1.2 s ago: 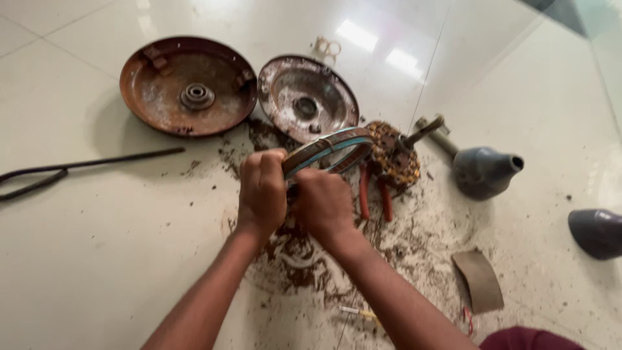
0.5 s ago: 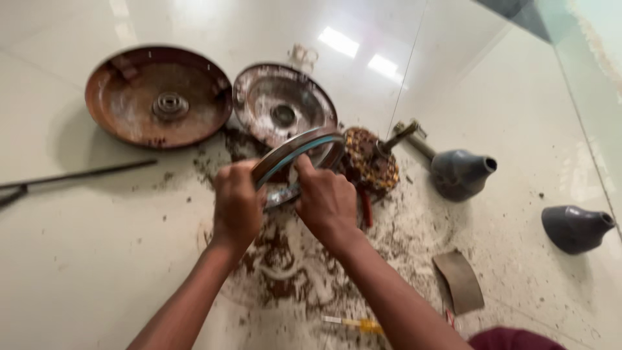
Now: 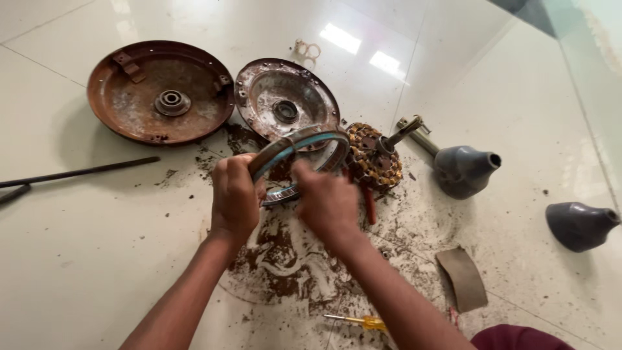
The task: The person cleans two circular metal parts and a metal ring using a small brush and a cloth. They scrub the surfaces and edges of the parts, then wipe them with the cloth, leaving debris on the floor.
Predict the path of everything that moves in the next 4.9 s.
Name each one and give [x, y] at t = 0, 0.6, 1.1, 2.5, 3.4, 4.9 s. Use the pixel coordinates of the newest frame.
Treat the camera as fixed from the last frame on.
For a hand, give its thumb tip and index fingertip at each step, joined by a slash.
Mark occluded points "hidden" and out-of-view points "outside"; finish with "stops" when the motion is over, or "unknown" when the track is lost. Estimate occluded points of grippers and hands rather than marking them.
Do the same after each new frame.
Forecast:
metal ring with blue stripe: [298, 163] [328, 142] [292, 145] [318, 139] [305, 155] [320, 154]
reddish-brown sandpaper piece: [282, 171] hidden hidden hidden hidden [294, 191]
left hand: [246, 168]/[268, 185] [315, 132]/[321, 118] [288, 125]/[260, 172] [301, 131]/[286, 184] [272, 133]/[269, 185] [289, 143]/[274, 190]
right hand: [307, 188]/[300, 188] [291, 191]/[293, 203] [312, 170]/[305, 152] [299, 177]/[298, 181] [296, 192]/[295, 187] [293, 193]/[296, 195]

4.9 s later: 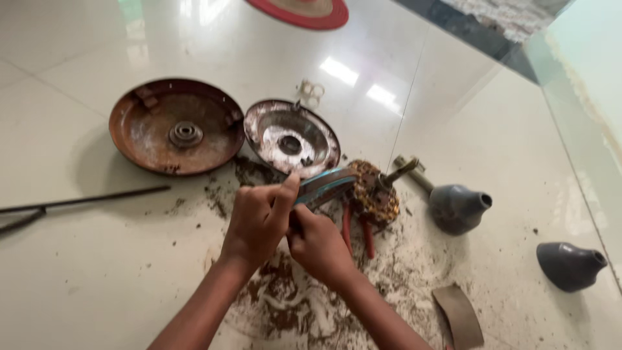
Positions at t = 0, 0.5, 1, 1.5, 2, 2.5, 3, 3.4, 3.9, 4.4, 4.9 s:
reddish-brown sandpaper piece: [294, 222] [305, 211] [306, 218] [306, 227] [306, 236] [307, 244] [289, 302] [326, 236] hidden hidden hidden
left hand: [294, 178]/[277, 221] [303, 173]/[279, 216] [305, 172]/[296, 215] [303, 171]/[294, 215] [298, 170]/[282, 215] [308, 171]/[292, 216] [306, 166]/[287, 212] [305, 170]/[286, 213] [325, 177]/[300, 205] [327, 182]/[307, 212] [314, 177]/[307, 210]
right hand: [293, 223]/[296, 225] [297, 219]/[300, 220] [306, 219]/[306, 221] [291, 199]/[296, 207] [293, 202]/[302, 208] [312, 256]/[325, 231] [293, 312]/[296, 279] [328, 256]/[321, 246] [302, 239]/[297, 213] [320, 224]/[314, 210] [319, 229]/[306, 205]

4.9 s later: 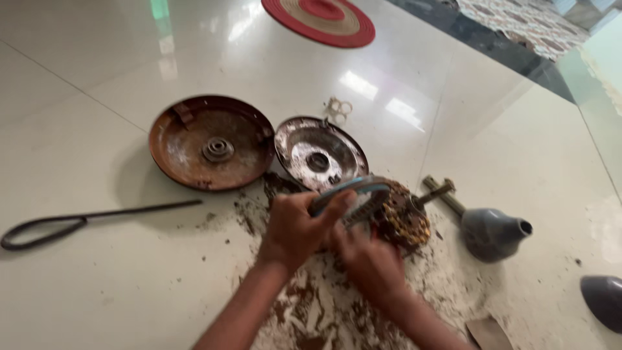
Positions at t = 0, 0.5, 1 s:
metal ring with blue stripe: [350, 202] [357, 205] [363, 205]
left hand: [347, 197]/[336, 230] [358, 207]/[335, 233] [361, 209]/[329, 235]

